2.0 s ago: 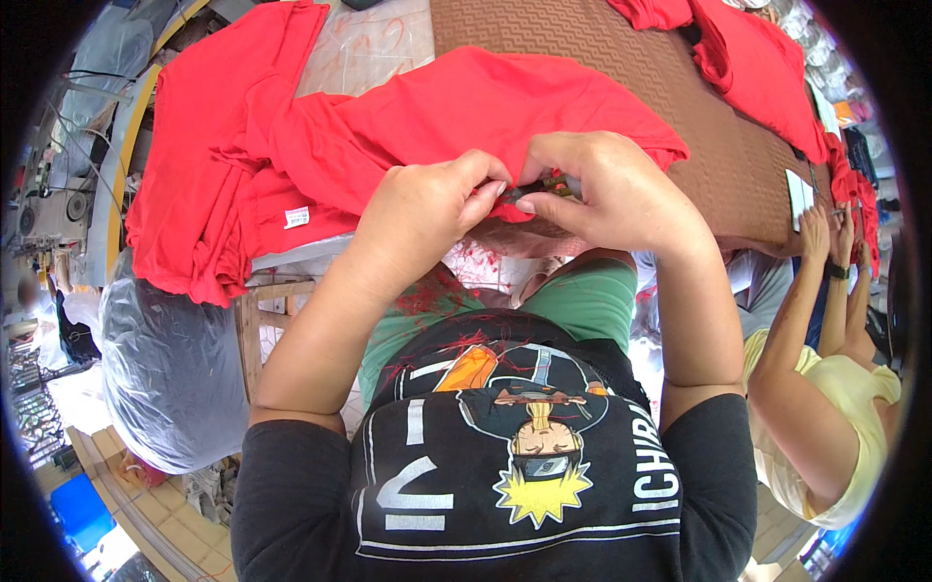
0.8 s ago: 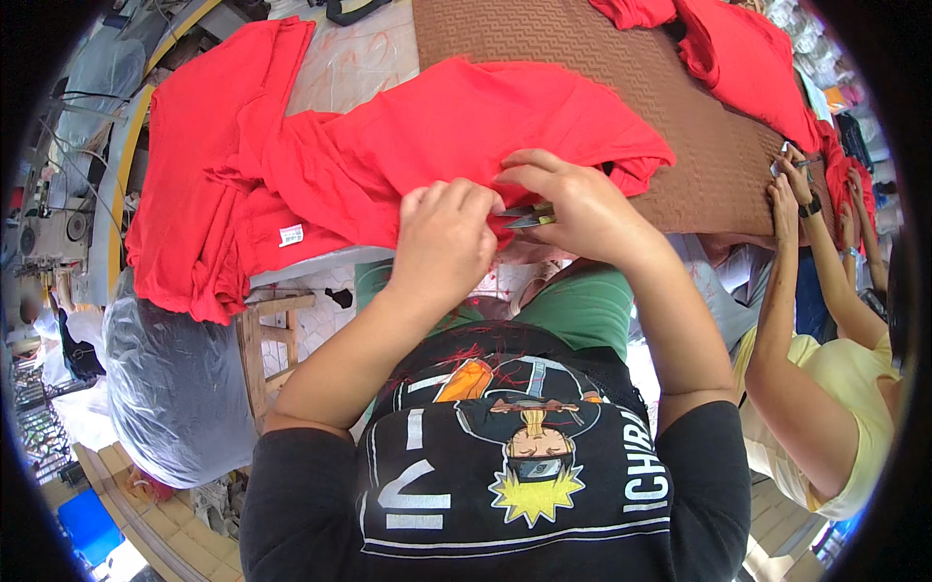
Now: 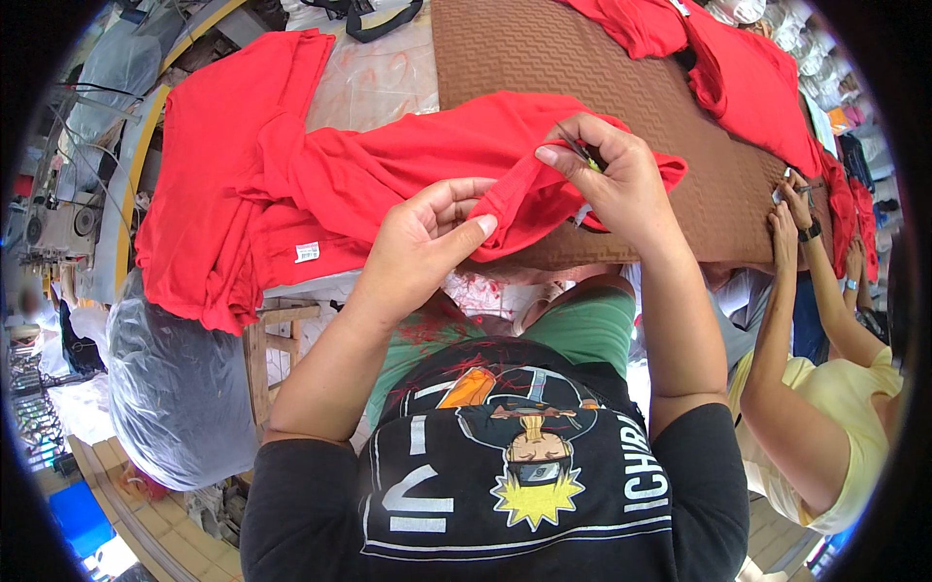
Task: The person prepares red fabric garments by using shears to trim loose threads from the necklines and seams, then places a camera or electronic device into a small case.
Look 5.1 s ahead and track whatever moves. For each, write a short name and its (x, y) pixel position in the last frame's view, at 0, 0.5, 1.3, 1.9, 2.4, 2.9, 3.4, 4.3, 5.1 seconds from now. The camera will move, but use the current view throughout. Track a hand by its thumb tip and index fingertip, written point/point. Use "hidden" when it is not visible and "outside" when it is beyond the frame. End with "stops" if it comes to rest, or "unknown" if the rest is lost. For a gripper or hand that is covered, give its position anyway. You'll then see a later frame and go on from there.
red T-shirt: (466, 157) (462, 156) (454, 140) (469, 163) (458, 166) (464, 165) (445, 82) (432, 108) (331, 142)
yellow-green thread snips: (585, 157) (575, 178) (642, 135) (702, 173) stops
left hand: (492, 223)/(497, 185) (509, 216)/(507, 197) (310, 74)/(302, 65) (352, 167)/(348, 164) (394, 230)/(360, 227) (389, 225)/(368, 223) (164, 205)/(158, 125) (331, 135)/(335, 135) (82, 192)/(94, 164)
right hand: (541, 155)/(553, 145) (534, 177)/(533, 154) (619, 133)/(635, 119) (680, 154)/(686, 148) (642, 201)/(660, 215) (655, 187)/(665, 195) (825, 228)/(811, 213) (513, 103)/(527, 111) outside

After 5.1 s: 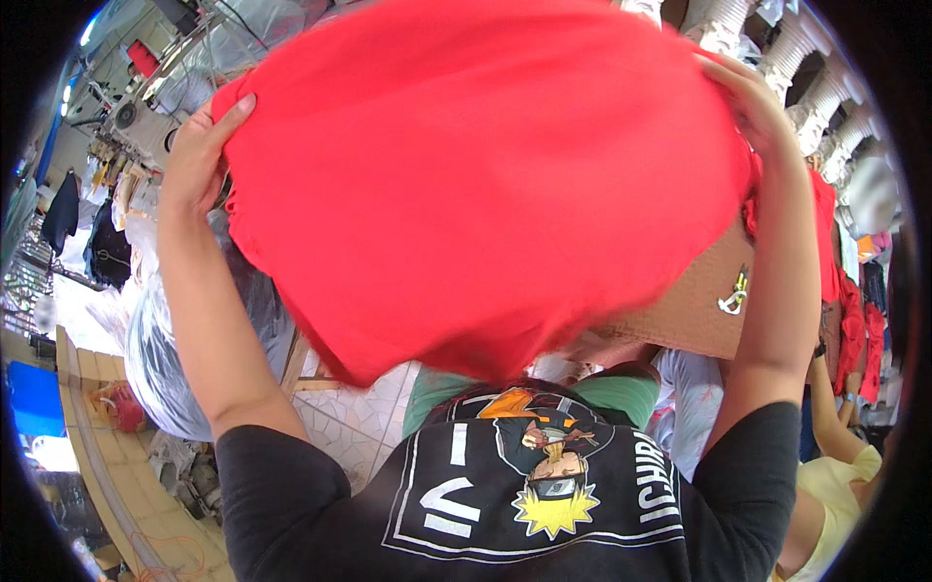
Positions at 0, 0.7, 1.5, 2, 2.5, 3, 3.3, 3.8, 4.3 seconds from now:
red T-shirt: (481, 182) (352, 143) stops
clear zip bag with black strap: (496, 29) (496, 29) (496, 29) (494, 27) (538, 27) (623, 149) (595, 136) (605, 165) (618, 164)
left hand: (246, 101)/(258, 85) (355, 310)/(325, 292) (498, 154)/(511, 143) (493, 19)/(470, 21) outside (642, 94)/(639, 92) (554, 80)/(550, 82) (581, 132)/(586, 122) (613, 128)/(608, 124)
right hand: (703, 59)/(689, 57) (548, 161)/(550, 139) (699, 222)/(707, 210) (619, 198)/(619, 185) (617, 166)/(634, 133) (694, 189)/(712, 163) (637, 148)/(644, 102) (685, 176)/(702, 161) (580, 191)/(594, 156)

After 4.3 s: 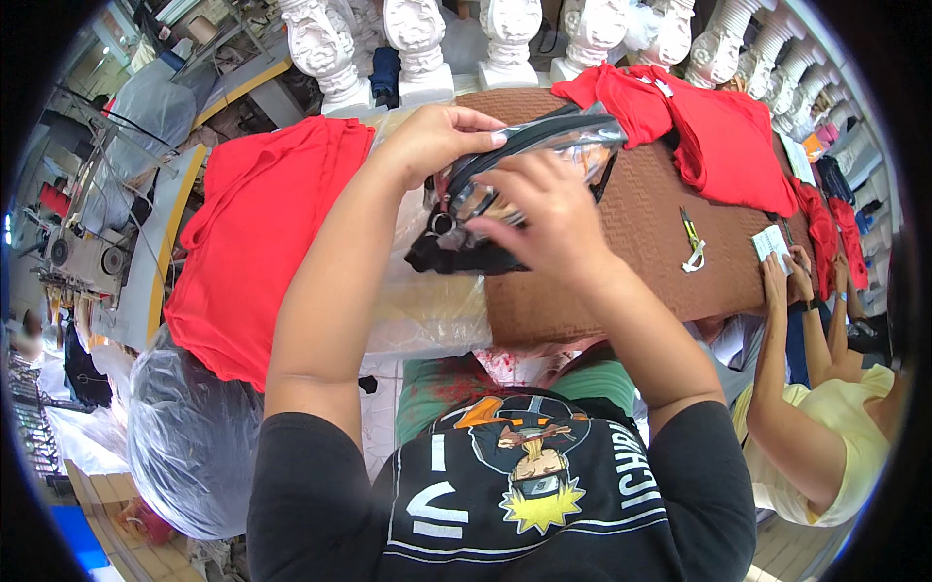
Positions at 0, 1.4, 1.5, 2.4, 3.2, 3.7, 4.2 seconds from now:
clear zip bag with black strap: (517, 178) (559, 209) (558, 215) (508, 170) (398, 86) (378, 75) (375, 69)
small black plastic case: hidden hidden hidden (687, 126) (657, 175) (608, 168) (592, 188)
left hand: (503, 141)/(500, 134) (490, 171)/(517, 151) (498, 176)/(525, 158) (455, 172)/(455, 147) (390, 31)/(384, 29) (353, 47)/(351, 47) (375, 37)/(366, 21)
right hand: (482, 223)/(485, 183) (546, 268)/(551, 266) (550, 278)/(554, 274) (674, 151)/(681, 135) (651, 190)/(663, 181) (606, 187)/(615, 171) (594, 205)/(605, 190)

